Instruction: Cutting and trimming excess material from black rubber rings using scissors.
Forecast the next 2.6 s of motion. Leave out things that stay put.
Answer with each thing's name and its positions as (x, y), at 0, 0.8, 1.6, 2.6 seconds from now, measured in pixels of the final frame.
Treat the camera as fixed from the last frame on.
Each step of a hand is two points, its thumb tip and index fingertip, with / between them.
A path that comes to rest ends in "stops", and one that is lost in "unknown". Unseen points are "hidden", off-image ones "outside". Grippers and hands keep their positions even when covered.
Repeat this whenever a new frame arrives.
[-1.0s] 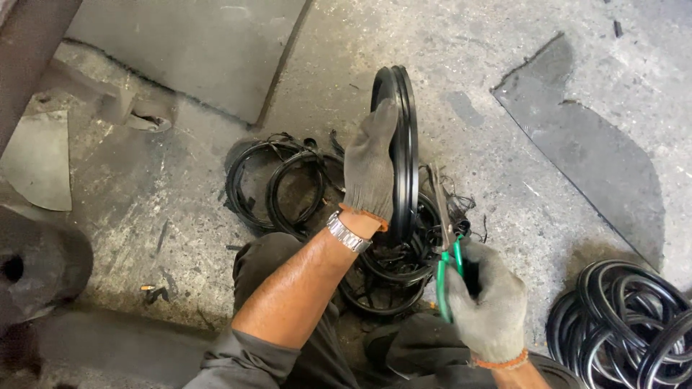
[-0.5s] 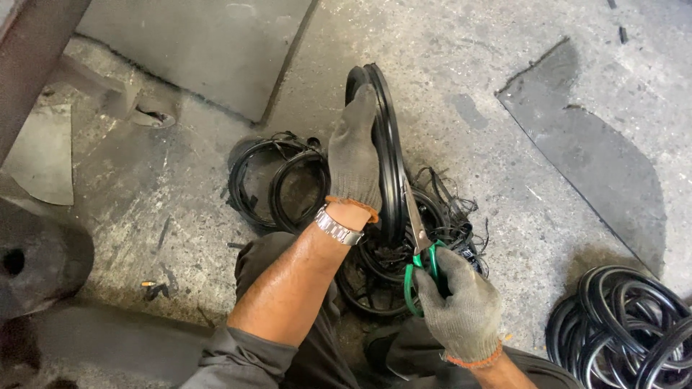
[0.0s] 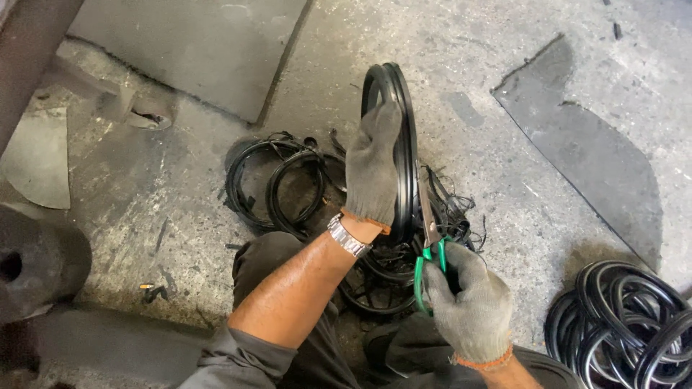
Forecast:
black grooved rubber ring: (397, 151) (430, 179) (373, 145) (453, 175)
green-handled scissors: (431, 238) (471, 235) (413, 242) (488, 223)
left hand: (390, 113)/(405, 115) (427, 134)/(434, 129) (358, 95)/(363, 88) (457, 188)/(457, 178)
right hand: (428, 269)/(445, 249) (470, 258)/(486, 244) (409, 272)/(430, 250) (485, 245)/(499, 239)

